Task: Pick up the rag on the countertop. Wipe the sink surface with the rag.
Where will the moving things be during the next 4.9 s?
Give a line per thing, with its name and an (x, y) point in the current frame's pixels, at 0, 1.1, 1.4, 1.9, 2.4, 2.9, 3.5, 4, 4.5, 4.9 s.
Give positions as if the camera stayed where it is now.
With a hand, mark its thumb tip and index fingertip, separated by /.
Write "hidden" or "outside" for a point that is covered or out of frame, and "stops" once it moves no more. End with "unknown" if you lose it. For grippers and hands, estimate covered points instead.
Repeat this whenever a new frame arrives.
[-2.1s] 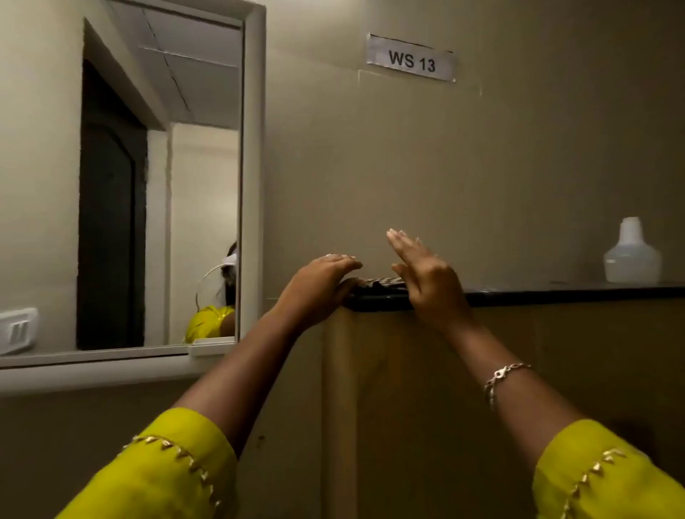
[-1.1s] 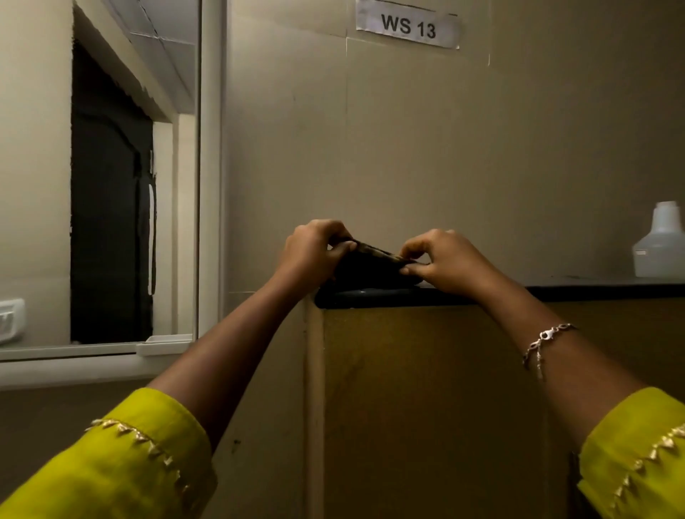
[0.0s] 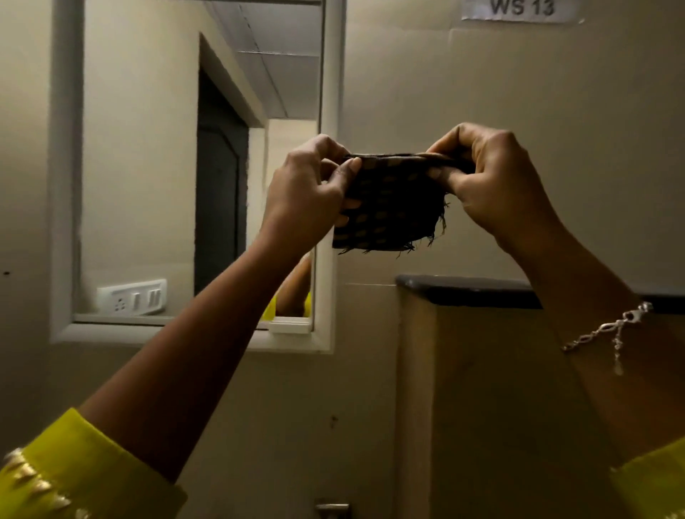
black and tan checked rag: (392, 202) outside outside outside outside outside outside outside outside outside
left hand: (357, 157)/(354, 159) (50, 446)/(44, 448) outside outside outside outside outside outside outside outside
right hand: (424, 159)/(422, 152) outside outside outside outside outside outside outside outside outside

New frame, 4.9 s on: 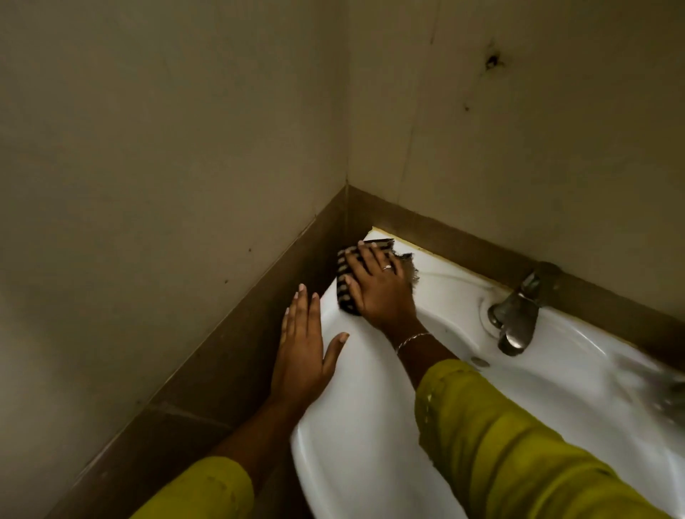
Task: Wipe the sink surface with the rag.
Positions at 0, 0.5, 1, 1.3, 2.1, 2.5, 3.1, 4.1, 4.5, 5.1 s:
black and tan checked rag: (369, 272) (453, 297) (424, 286) (387, 264) (347, 295) (335, 324) (322, 384) outside outside outside
left hand: (346, 330)/(315, 291) (348, 333)/(312, 296) (341, 331)/(308, 293) (340, 329)/(308, 294) (313, 319)/(298, 295) (288, 305)/(300, 300) (317, 378)/(294, 336) outside/(368, 480) outside outside
right hand: (351, 277)/(353, 260) (443, 303)/(461, 288) (403, 288)/(421, 271) (359, 264)/(373, 246) (314, 284)/(338, 262) (295, 305)/(332, 284) (280, 388)/(298, 344) outside outside outside

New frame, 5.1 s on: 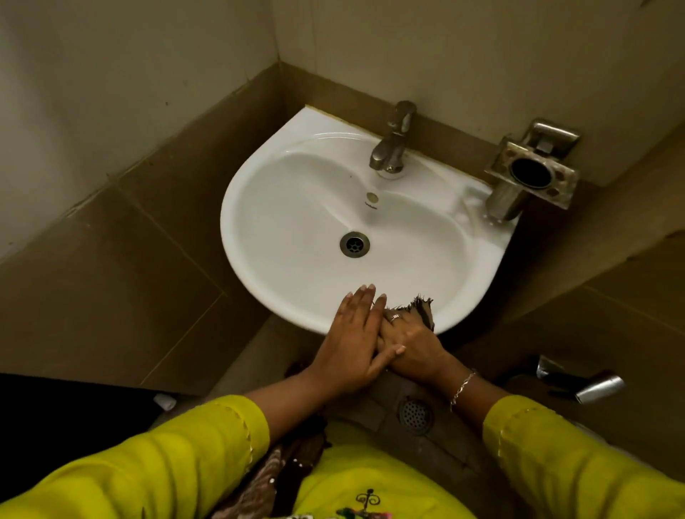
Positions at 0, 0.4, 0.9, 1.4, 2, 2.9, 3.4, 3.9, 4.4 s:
black and tan checked rag: (412, 316) (452, 297) (451, 289) (459, 271) (471, 242) (452, 192) (397, 192) (355, 166) (292, 166)
left hand: (405, 339)/(383, 295) (457, 348)/(429, 294) (439, 317)/(427, 272) (443, 284)/(434, 242) (441, 256)/(437, 216) (387, 224)/(381, 195) (330, 205)/(320, 183) (271, 187)/(254, 166) (261, 180)/(245, 159)
right hand: (372, 333)/(369, 329) (413, 321)/(420, 323) (418, 296)/(437, 276) (446, 271)/(481, 240) (448, 262)/(484, 234) (424, 188)/(461, 180) (368, 207)/(384, 181) (348, 183)/(345, 155) (273, 182)/(280, 163)

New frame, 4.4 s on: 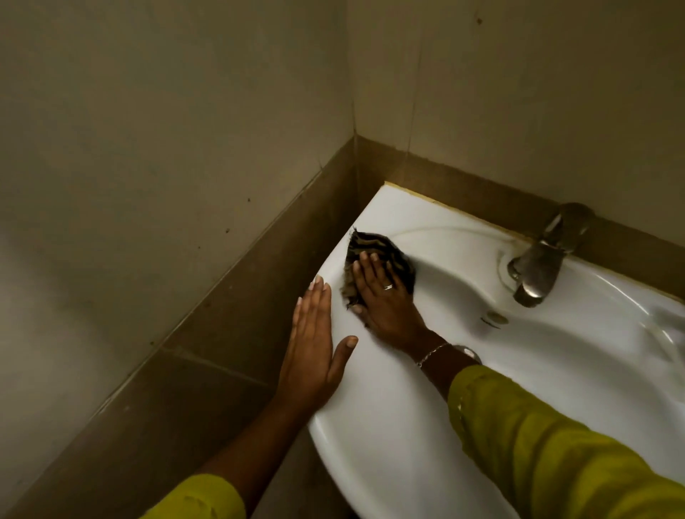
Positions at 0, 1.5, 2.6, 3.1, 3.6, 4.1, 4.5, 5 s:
black and tan checked rag: (378, 268) (393, 436) (635, 502) (570, 333) (524, 314) (616, 397) (547, 498) (404, 433)
left hand: (357, 326)/(326, 280) (377, 391)/(358, 335) (416, 428)/(377, 356) (415, 422)/(373, 360) (415, 425)/(375, 360) (411, 414)/(371, 360) (405, 402)/(371, 355) (397, 392)/(374, 338)
right hand: (355, 292)/(359, 261) (323, 461)/(335, 396) outside/(547, 497) (588, 390)/(561, 366) (555, 344)/(501, 328) (590, 471)/(552, 400) outside/(496, 500) (380, 455)/(351, 423)

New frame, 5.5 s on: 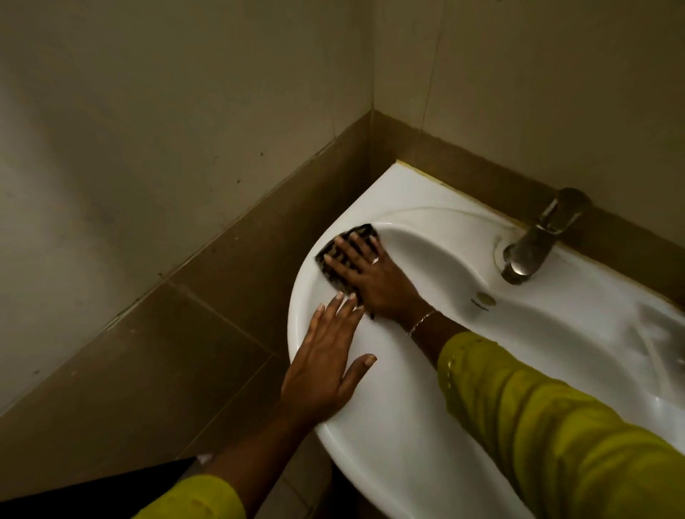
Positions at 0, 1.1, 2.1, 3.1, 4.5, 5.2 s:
black and tan checked rag: (349, 261) (376, 378) (563, 391) (523, 352) (394, 288) (430, 398)
left hand: (375, 345)/(363, 301) (380, 352)/(364, 307) (385, 356)/(360, 311) (387, 360)/(361, 314) (387, 354)/(361, 314) (387, 360)/(358, 316)
right hand: (348, 289)/(329, 250) (338, 389)/(342, 347) (533, 423)/(524, 392) (517, 393)/(503, 361) (383, 306)/(379, 274) (416, 423)/(398, 375)

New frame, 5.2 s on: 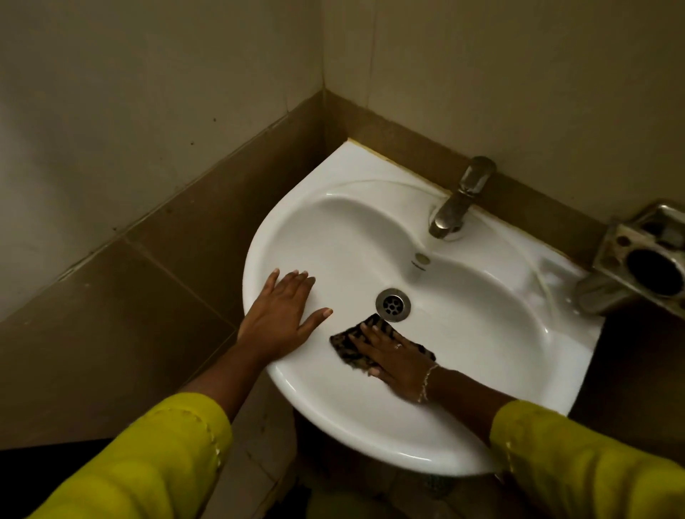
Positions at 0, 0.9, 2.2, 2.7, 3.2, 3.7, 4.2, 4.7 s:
black and tan checked rag: (372, 345) (393, 346) (416, 296) (401, 336) (415, 257) (451, 296) (388, 328) (378, 308)
right hand: (359, 366)/(346, 329) (398, 308)/(379, 323) (417, 318)/(408, 316) (399, 320)/(392, 315) (437, 297)/(424, 278) (454, 322)/(449, 308) (379, 338)/(377, 327) (385, 314)/(385, 290)

